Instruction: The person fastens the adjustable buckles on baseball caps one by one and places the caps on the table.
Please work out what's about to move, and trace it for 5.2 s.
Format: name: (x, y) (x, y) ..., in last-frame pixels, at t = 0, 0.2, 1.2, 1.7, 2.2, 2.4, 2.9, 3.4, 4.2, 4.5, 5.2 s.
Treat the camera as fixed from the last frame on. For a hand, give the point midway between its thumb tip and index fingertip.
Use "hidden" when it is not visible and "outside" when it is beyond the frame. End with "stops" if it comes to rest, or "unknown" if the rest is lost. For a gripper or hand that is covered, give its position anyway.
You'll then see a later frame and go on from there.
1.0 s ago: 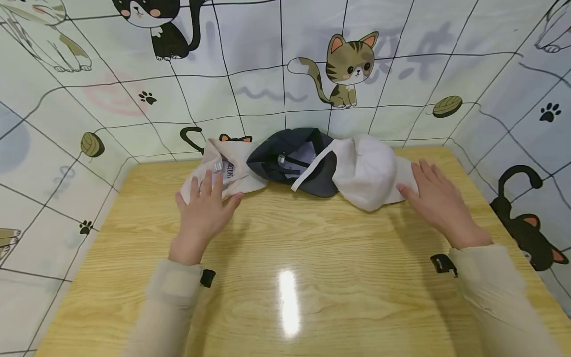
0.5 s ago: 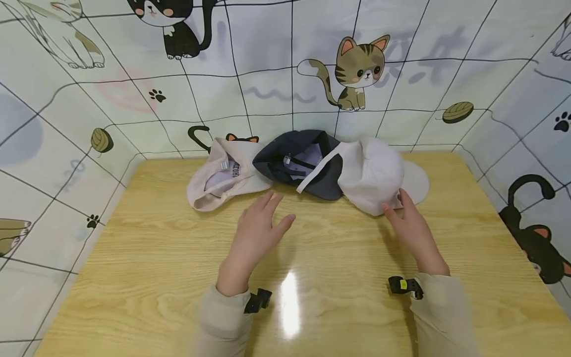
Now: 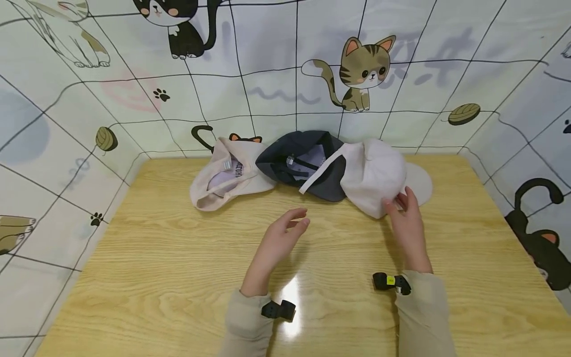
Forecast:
white baseball cap: (378, 178) (376, 179) (385, 174) (366, 178) (345, 182) (336, 184) (320, 201) (318, 203) (318, 206) stops
left hand: (311, 214) (307, 211) (307, 222) (307, 221) (310, 221) (312, 224) (312, 230) stops

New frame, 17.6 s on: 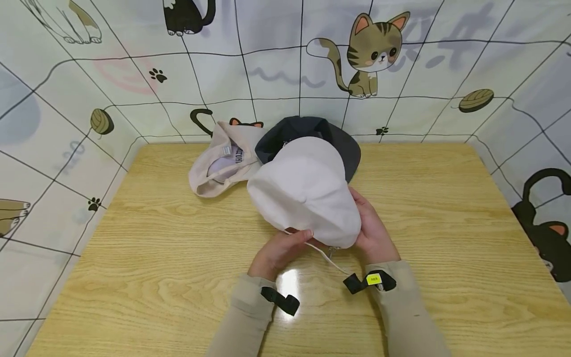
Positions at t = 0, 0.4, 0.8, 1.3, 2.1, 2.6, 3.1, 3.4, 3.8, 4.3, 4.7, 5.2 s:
white baseball cap: (306, 191) (307, 195) (307, 193) (294, 182) (297, 177) (301, 180) (299, 174) (301, 173) (299, 175) (298, 172) (287, 166) (293, 168)
left hand: (322, 232) (318, 220) (307, 208) (277, 188) (279, 184) (317, 216) (307, 203) (313, 208) (318, 208) (314, 202) (298, 199) (303, 199)
right hand: (348, 190) (348, 191) (356, 184) (352, 188) (302, 220) (310, 215) (326, 203) (328, 198) (323, 209) (318, 202) (308, 212) (311, 209)

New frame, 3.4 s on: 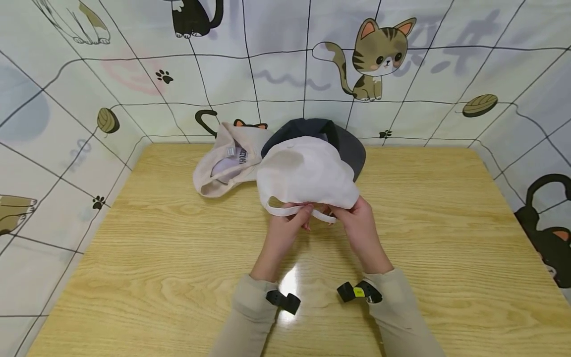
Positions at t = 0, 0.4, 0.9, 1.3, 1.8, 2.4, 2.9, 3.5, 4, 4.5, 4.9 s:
white baseball cap: (306, 176) (304, 177) (302, 174) (292, 168) (298, 170) (299, 174) (303, 170) stops
left hand: (317, 211) (322, 210) (318, 204) (303, 201) (308, 201) (281, 200) (311, 204) stops
right hand: (332, 200) (327, 211) (322, 204) (312, 214) (315, 211) (314, 216) (323, 209) (325, 207) (325, 209) (327, 202) (324, 206)

